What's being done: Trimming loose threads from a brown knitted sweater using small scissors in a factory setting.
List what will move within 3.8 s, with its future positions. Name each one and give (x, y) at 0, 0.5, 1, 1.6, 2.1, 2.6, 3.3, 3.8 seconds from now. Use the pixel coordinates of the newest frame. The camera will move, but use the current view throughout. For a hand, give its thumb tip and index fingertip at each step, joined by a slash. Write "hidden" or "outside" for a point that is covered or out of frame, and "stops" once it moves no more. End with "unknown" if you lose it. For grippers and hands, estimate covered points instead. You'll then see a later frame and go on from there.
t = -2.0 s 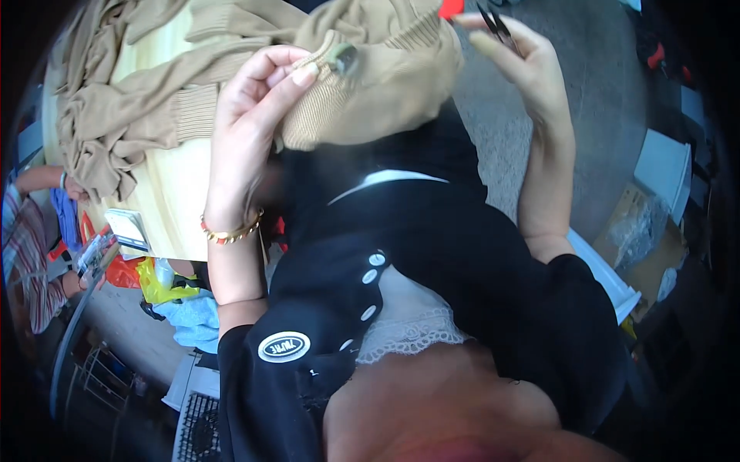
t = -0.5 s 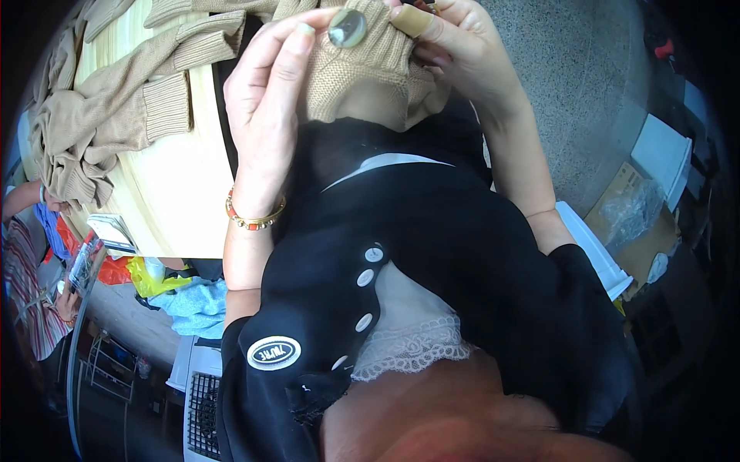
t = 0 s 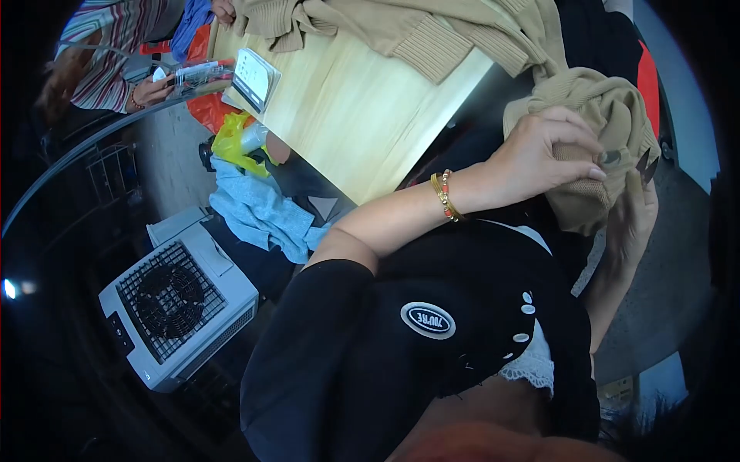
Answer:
brown knitted sweater with a button: (595, 133) (596, 126) (601, 129) (577, 173) (572, 177) (585, 183) (577, 179) (574, 177)
small dark thread scissors: (647, 169) (651, 166) (650, 172) (627, 170) (599, 168) (620, 162) (604, 165) (608, 177)
left hand: (596, 184)/(601, 157) (596, 163)/(600, 146) (594, 157)/(593, 147) (570, 118)/(570, 109) (567, 103)/(563, 95) (574, 114)/(573, 105) (574, 117)/(573, 108) (570, 104)/(567, 97)
right hand: (633, 171)/(626, 150) (636, 169)/(631, 148) (635, 175)/(629, 152) (611, 152)/(602, 133) (594, 176)/(615, 156) (613, 175)/(629, 149) (599, 175)/(615, 151) (603, 186)/(612, 159)

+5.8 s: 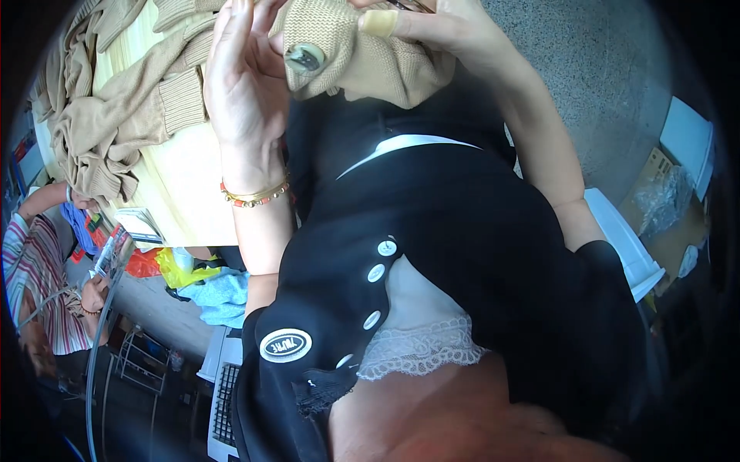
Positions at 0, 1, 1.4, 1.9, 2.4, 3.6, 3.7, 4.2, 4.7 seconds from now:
brown knitted sweater with a button: (364, 52) (367, 46) (368, 52) (364, 61) (367, 61) (357, 66) (358, 68) (355, 69) (352, 73)
small dark thread scissors: (409, 5) (454, 2) (443, 11) (400, 19) (391, 21) (363, 31) (362, 33) (345, 36) (342, 42)
left hand: (216, 21)/outside (308, 40)/(305, 22) (298, 36)/(295, 29) (314, 50)/(309, 35) (317, 49)/(310, 41) (310, 49)/(307, 40) (308, 45)/(303, 41) (291, 37)/(284, 35) (287, 34)/(282, 31)
right hand: (362, 21)/(345, 9) (407, 2)/(407, 8) (401, 17)/outside (382, 36)/outside (385, 35)/outside (375, 43)/(359, 11) (376, 43)/(359, 12) (366, 43)/(337, 20) (365, 49)/(330, 23)

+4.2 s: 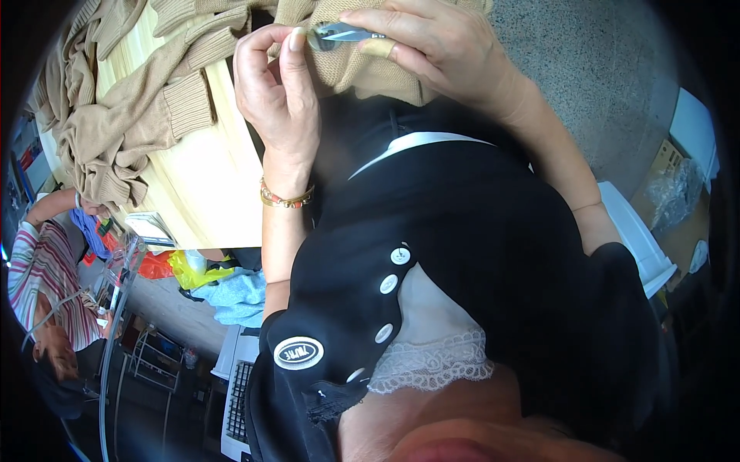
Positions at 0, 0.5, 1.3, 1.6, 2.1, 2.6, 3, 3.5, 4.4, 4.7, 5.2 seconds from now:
small dark thread scissors: (354, 32) (351, 39) (368, 29) (364, 32) (368, 26) (381, 12) (384, 38) (365, 30) (358, 24) (360, 22) (367, 23)
left hand: (298, 34)/(291, 33) (294, 32)/(289, 28) (293, 34)/(293, 26) (291, 39)/(292, 29) (314, 43)/(313, 29) (322, 29)/(314, 28) (311, 22)/(307, 18) (303, 19)/(303, 15) (298, 10)/(301, 6) (301, 12)/(304, 8) (306, 18)/(300, 9)
right hand: (376, 40)/(345, 17) (375, 45)/(338, 19) (344, 52)/(336, 11) (360, 39)/(338, 19) (364, 34)/(341, 15) (361, 27)/(339, 1) (384, 58)/(373, 8) (367, 43)/outside (360, 38)/outside (364, 35)/outside (365, 37)/outside

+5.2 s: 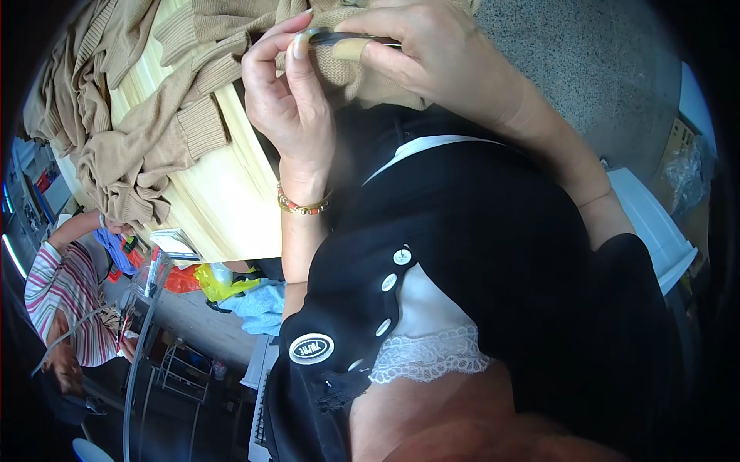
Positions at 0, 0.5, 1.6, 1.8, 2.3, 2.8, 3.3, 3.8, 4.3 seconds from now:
brown knitted sweater with a button: (358, 76) (361, 77) (389, 41) (383, 39) (384, 42) (386, 46) (379, 52) (372, 71) (368, 75)
small dark thread scissors: (354, 39) (368, 36) outside outside outside outside outside (369, 24) (353, 36)
left hand: (298, 41)/(293, 33) (248, 38)/(266, 20) (325, 56)/(323, 37) (312, 51)/(308, 20) (346, 82)/(326, 26) (317, 45)/(309, 34) (306, 48)/(306, 34) (319, 49)/(322, 34) (298, 53)/(298, 40)
right hand: (353, 53)/(330, 15) (352, 58)/(331, 23) outside (439, 0)/outside outside/(433, 3) outside (415, 4)/outside (357, 39)/(329, 10) (360, 45)/(338, 24)

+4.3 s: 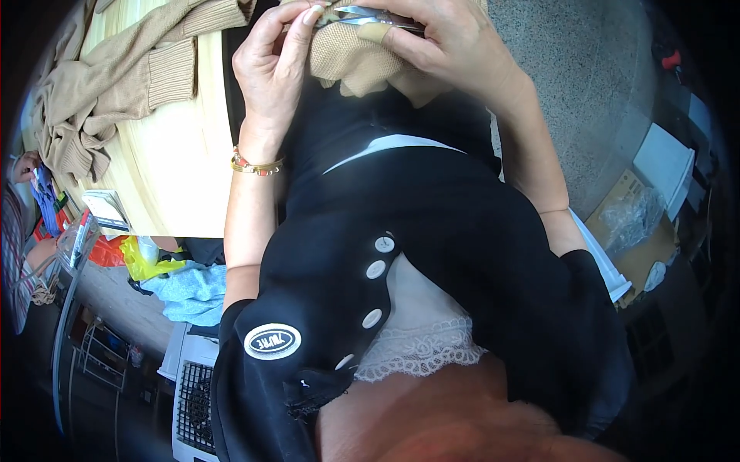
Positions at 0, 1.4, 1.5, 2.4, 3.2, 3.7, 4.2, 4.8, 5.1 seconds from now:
small dark thread scissors: (377, 17) (365, 10) (366, 11) (366, 5) (359, 10) (361, 14) (362, 12) (355, 19) (383, 11)
right hand: (381, 28)/(366, 1) (369, 16)/outside (370, 17)/(357, 1) (375, 12)/outside (370, 18)/outside (371, 24)/(364, 4) (373, 21)/(365, 6) (364, 25)/(345, 11) (382, 26)/outside

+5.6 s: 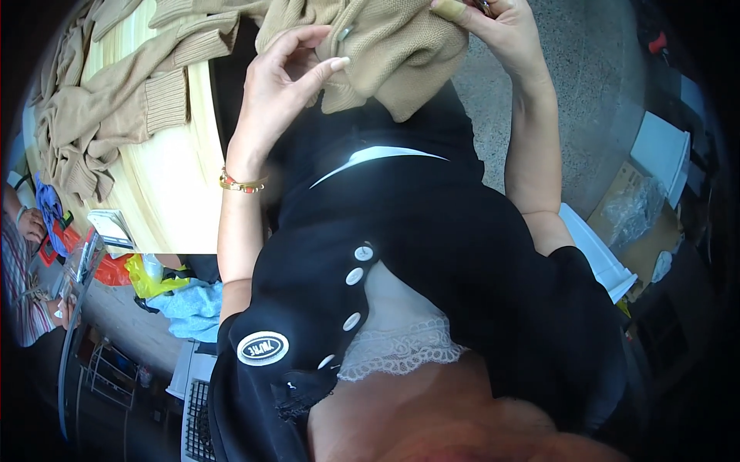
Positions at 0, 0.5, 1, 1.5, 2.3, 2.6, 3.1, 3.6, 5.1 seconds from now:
brown knitted sweater with a button: (382, 49) (378, 52) (365, 66) (366, 66) (363, 69) (362, 67) (361, 62) (365, 63) (333, 82)
small dark thread scissors: (483, 6) (503, 7) hidden hidden hidden hidden hidden hidden (355, 51)
left hand: (342, 61)/(332, 33) (272, 41)/(301, 17) (322, 92)/(298, 51) (308, 71)/(298, 65) (315, 82)/(294, 50) (304, 80)/(294, 46) (308, 71)/(296, 50) (305, 64)/(306, 57) (265, 31)/(272, 29)
right hand: (434, 8)/(442, 4) (463, 3)/(457, 1) outside outside outside outside outside outside (352, 62)/(357, 37)

